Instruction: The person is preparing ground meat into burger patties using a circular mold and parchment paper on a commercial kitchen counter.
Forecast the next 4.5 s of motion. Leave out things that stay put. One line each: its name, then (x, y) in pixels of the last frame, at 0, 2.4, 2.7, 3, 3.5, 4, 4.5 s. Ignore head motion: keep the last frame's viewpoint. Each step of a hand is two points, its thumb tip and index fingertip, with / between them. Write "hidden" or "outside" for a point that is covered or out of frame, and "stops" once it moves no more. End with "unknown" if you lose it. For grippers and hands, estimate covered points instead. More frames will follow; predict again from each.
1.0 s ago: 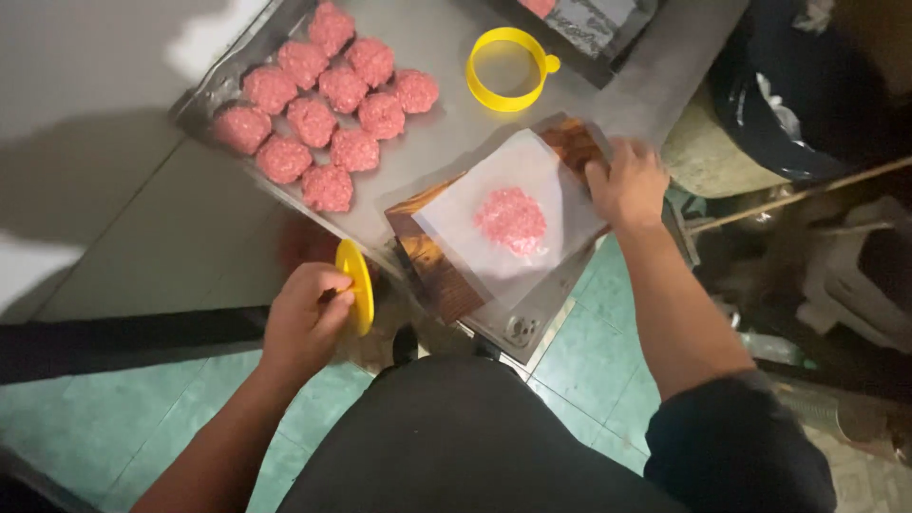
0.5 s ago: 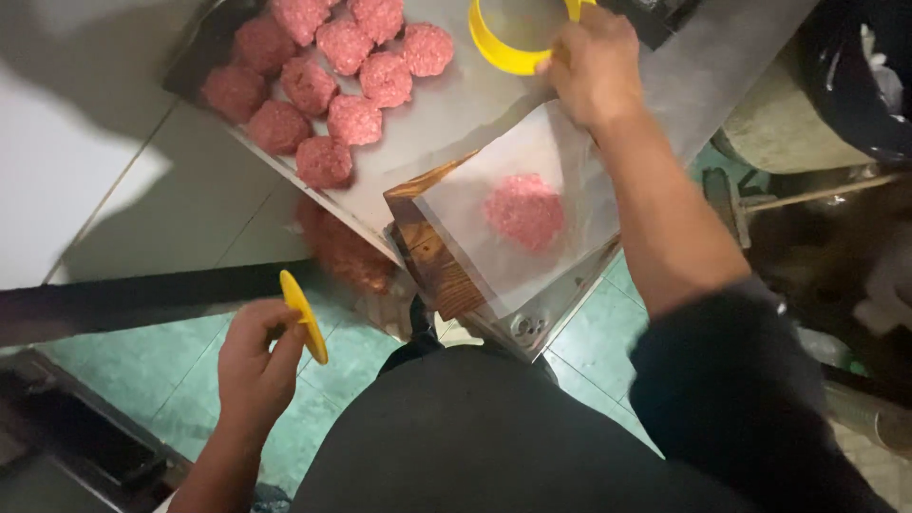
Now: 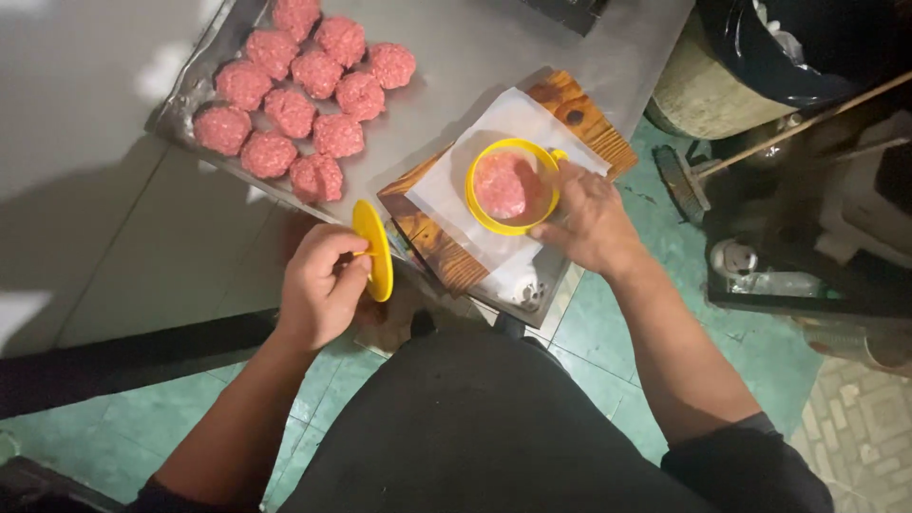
yellow ring mold: (512, 185) hidden hidden (502, 177) (499, 187) (502, 194) (562, 74)
yellow patty press disc: (372, 249) hidden hidden (509, 169) (486, 191) (511, 186) (510, 188)
right hand: (537, 236)/(547, 176) (553, 257)/(563, 248) (605, 238)/(618, 233) (525, 207)/(530, 183) (518, 204)/(516, 164) (539, 222)/(535, 188) (572, 118)/(591, 100)

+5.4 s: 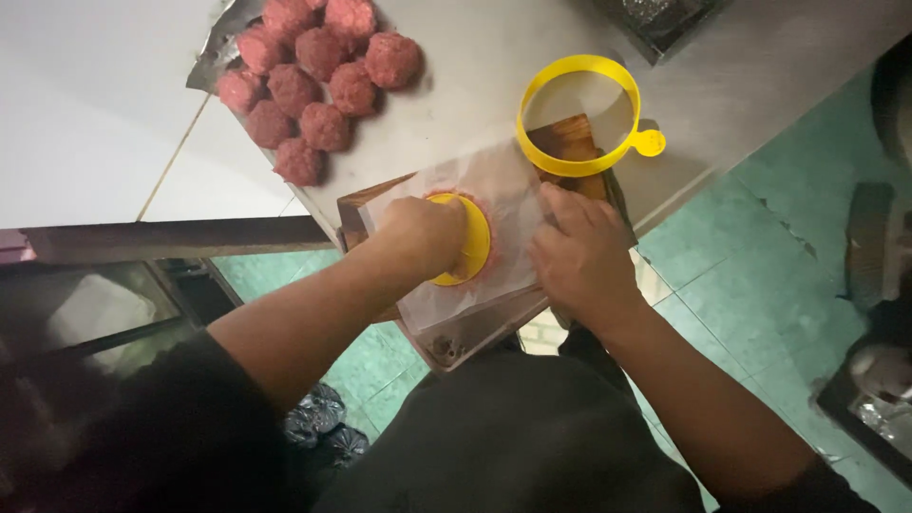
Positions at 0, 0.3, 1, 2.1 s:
yellow patty press disc: (450, 238) (449, 238) (473, 210) (463, 221)
left hand: (451, 272)/(440, 224) (450, 273)/(437, 233) (473, 241)/(465, 223) (466, 232)/(458, 214)
right hand: (533, 246)/(540, 234) (532, 259)/(530, 240) (524, 281)/(530, 245) (521, 284)/(527, 254)

